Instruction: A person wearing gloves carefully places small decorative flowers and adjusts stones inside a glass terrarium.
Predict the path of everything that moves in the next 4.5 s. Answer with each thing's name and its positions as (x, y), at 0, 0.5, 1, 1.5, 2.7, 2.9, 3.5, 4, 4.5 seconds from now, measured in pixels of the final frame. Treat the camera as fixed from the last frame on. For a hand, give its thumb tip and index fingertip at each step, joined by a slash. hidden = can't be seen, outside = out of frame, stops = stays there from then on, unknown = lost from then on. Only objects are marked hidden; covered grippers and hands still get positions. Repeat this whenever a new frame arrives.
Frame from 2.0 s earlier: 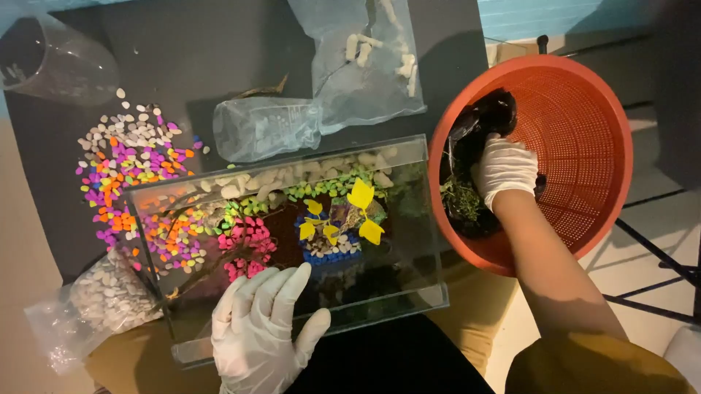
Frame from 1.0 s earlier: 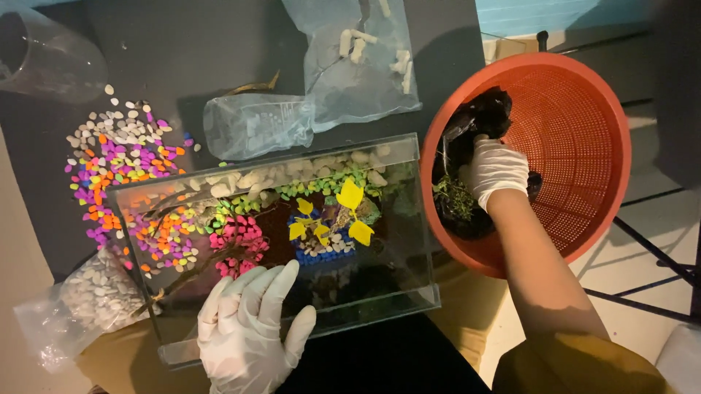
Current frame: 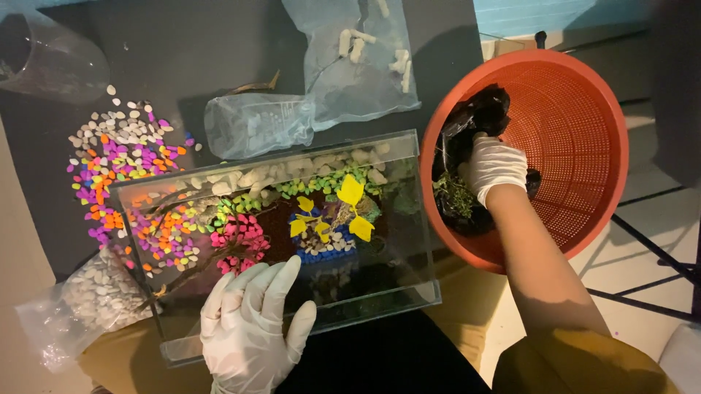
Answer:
left hand: (311, 303)/(293, 256) (303, 304)/(287, 257) (300, 300)/(286, 254) (301, 298)/(286, 252) (300, 296)/(296, 266) (239, 351)/(248, 325) (258, 331)/(256, 339) outside/(137, 381) (88, 390)/(91, 352)
right hand: (463, 167)/(482, 153) (462, 164)/(478, 149) (457, 162)/(477, 148) (458, 160)/(471, 151) (322, 268)/(352, 270) (328, 264)/(366, 279) (349, 259)/(377, 291) (350, 248)/(378, 279) (359, 238)/(391, 268)

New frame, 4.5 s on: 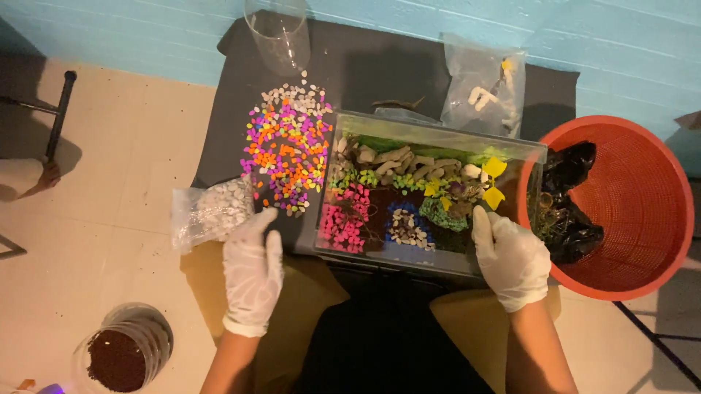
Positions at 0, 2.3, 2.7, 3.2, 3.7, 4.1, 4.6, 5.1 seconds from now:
pile of multicolored pebbles: (287, 148) (287, 148) (287, 148) (287, 148) (287, 148) (292, 136) (292, 133) (289, 129)
left hand: (275, 231)/(278, 211) (297, 237)/(301, 212) (295, 235)/(300, 211) (286, 237)/(289, 212) (251, 209)/(255, 198) (302, 189)/(282, 159) (317, 163)/(294, 135) (320, 157)/(311, 129)
right hand: (478, 214)/(495, 248) (397, 239)/(370, 219) (390, 228)/(375, 229) (387, 224)/(380, 227) (429, 243)/(455, 260) (436, 236)/(459, 257) (441, 239)/(454, 249) (437, 238)/(450, 259)

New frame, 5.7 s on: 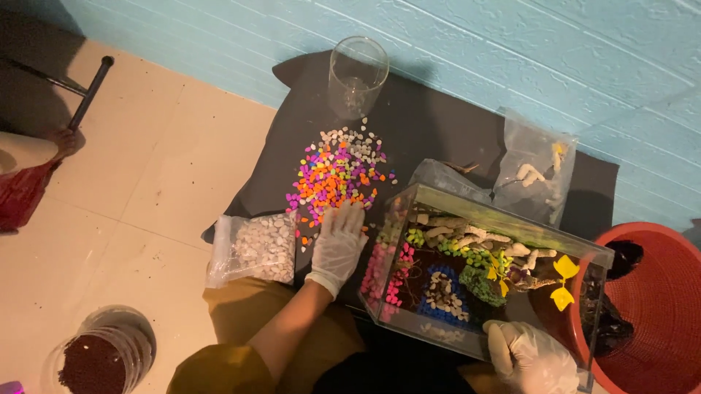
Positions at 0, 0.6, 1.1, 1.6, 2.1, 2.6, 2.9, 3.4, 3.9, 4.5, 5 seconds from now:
left hand: (367, 237)/(368, 208) (384, 190)/(416, 182) (341, 207)/(365, 185) (368, 222)/(378, 200) (379, 207)/(388, 183) (367, 195)/(382, 175) (306, 168)/(308, 158) (370, 174)/(371, 171) (360, 172)/(367, 175) (560, 362)/(539, 355) (527, 320)/(517, 308)
right hand: (495, 336)/(488, 327) (478, 354)/(487, 325) (470, 358)/(489, 318) (493, 331)/(488, 317) (494, 326)/(490, 318) (495, 324)/(492, 318) (493, 324)/(489, 314) (495, 325)/(492, 316) (496, 323)/(492, 315) (533, 364)/(543, 338) (518, 339)/(512, 323)

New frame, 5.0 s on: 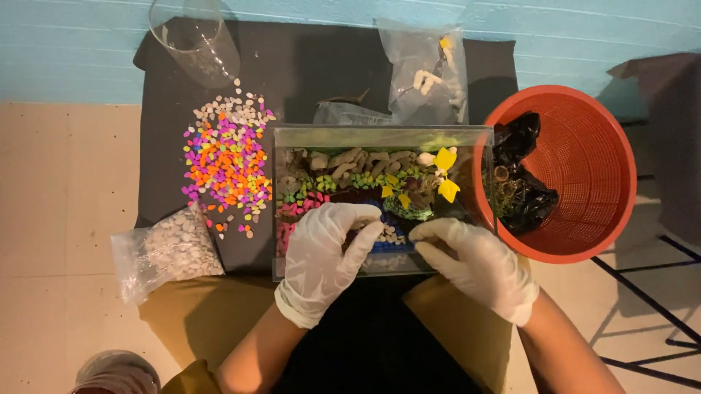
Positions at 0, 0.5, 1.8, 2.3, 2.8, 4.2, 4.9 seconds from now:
left hand: (389, 226)/(383, 218) (399, 238)/(394, 238) (197, 146)/(187, 149) (173, 137)/(170, 136) (199, 137)/(200, 138) (341, 227)/(358, 191) (370, 230)/(373, 206)
right hand: (416, 245)/(412, 233) (397, 240)/(396, 232) (416, 246)/(422, 269) (416, 243)/(424, 268) (414, 241)/(423, 266) (367, 236)/(354, 227) (383, 246)/(384, 242)

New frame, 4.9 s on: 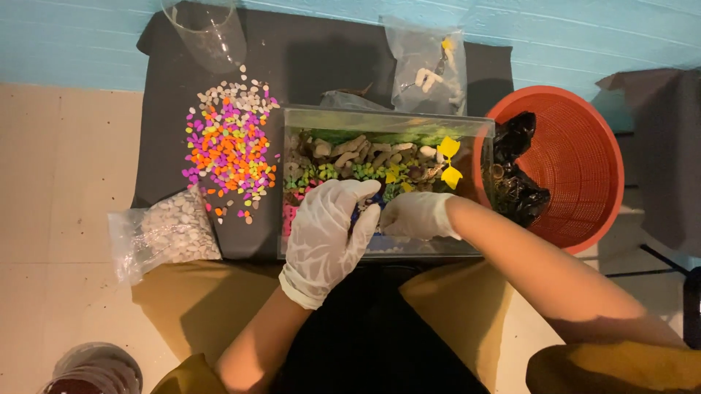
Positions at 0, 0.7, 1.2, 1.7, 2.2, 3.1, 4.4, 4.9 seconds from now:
left hand: (377, 207)/(380, 184) (377, 210)/(375, 181) (368, 199)/(375, 173) (367, 199)/(375, 175) (370, 201)/(375, 183) (179, 148)/(190, 138) (230, 135)/(226, 130) (203, 135)/(200, 136)
right hand: (382, 233)/(382, 231) (365, 219)/(370, 225) (367, 217)/(374, 229) (498, 234)/(471, 235) (554, 193)/(520, 234) (445, 194)/(469, 231) (448, 196)/(460, 221) (448, 188)/(460, 218)

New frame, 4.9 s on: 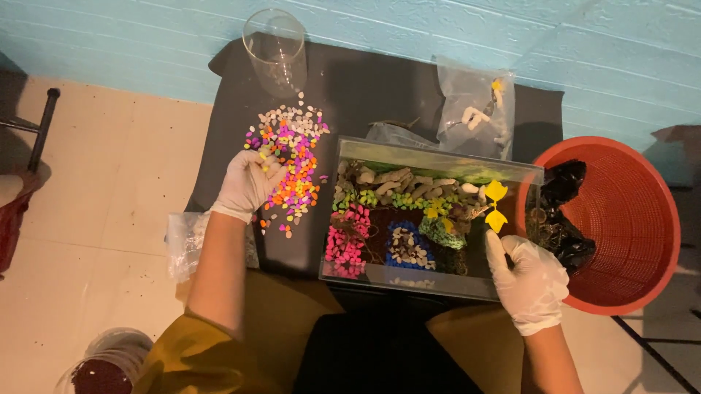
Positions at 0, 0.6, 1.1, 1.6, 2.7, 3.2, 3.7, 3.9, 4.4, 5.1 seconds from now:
handful of yellow-green pebbles: (265, 166) hidden hidden hidden hidden (458, 246) (478, 249) (483, 250) stops
left hand: (263, 156)/(260, 157) (279, 155)/(274, 160) (279, 157)/(283, 157) (441, 262)/(444, 254) (430, 211)/(451, 233) (446, 253)/(498, 231) (427, 248)/(441, 207) (440, 237)/(439, 192) (450, 248)/(445, 205) (453, 259)/(449, 220)
right hand: (494, 235)/(503, 266) (493, 237)/(502, 271) (496, 237)/(512, 278) (472, 277)/(476, 248) (520, 268)/(510, 239) (456, 248)/(451, 239) (508, 243)/(519, 242) (511, 230)/(515, 233) (521, 226)/(519, 227) (598, 249)/(589, 226)

